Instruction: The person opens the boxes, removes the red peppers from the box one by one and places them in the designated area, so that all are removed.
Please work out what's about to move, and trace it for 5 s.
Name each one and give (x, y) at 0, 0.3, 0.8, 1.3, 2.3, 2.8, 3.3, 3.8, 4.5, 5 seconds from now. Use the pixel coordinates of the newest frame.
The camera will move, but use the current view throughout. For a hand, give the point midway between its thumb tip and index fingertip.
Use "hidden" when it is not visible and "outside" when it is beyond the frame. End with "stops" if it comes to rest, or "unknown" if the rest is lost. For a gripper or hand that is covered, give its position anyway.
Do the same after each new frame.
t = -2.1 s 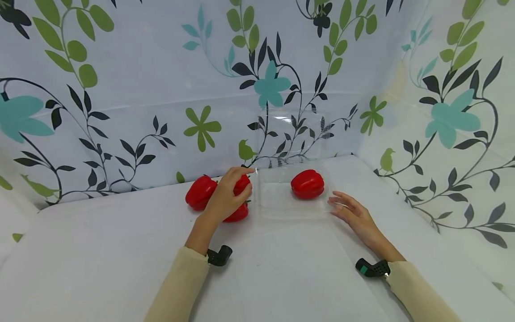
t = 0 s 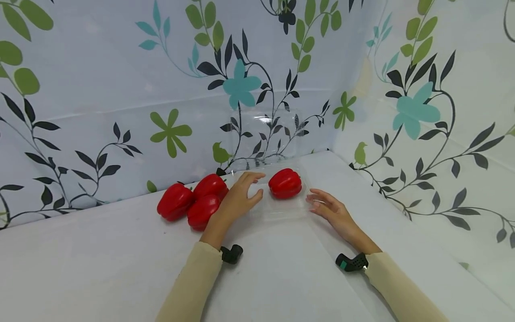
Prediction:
left hand: (260, 184) (264, 186) (272, 186) (276, 183) (278, 184) (278, 184) (274, 185) (275, 186) (276, 189) (271, 190)

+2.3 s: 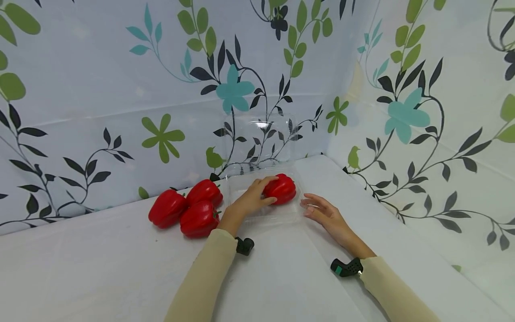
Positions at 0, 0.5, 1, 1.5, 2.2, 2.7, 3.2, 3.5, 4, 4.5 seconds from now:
red bell pepper: (279, 189) (279, 188) (276, 189) (277, 190) (278, 190) (274, 191) (266, 191) (263, 192) (257, 192) (245, 194)
left hand: (272, 189) (272, 189) (269, 189) (269, 191) (270, 194) (265, 196) (257, 196) (253, 197) (247, 198) (236, 201)

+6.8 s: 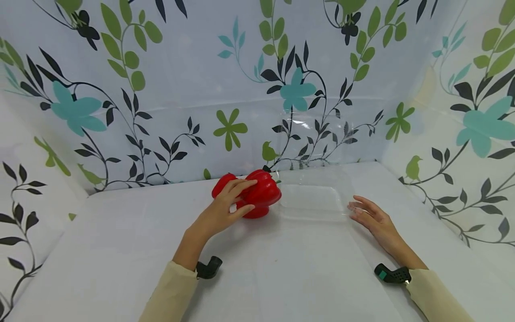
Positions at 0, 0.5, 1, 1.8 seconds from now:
red bell pepper: (260, 189) (251, 191) (236, 195) (219, 203)
left hand: (249, 197) (241, 199) (228, 201) (210, 207)

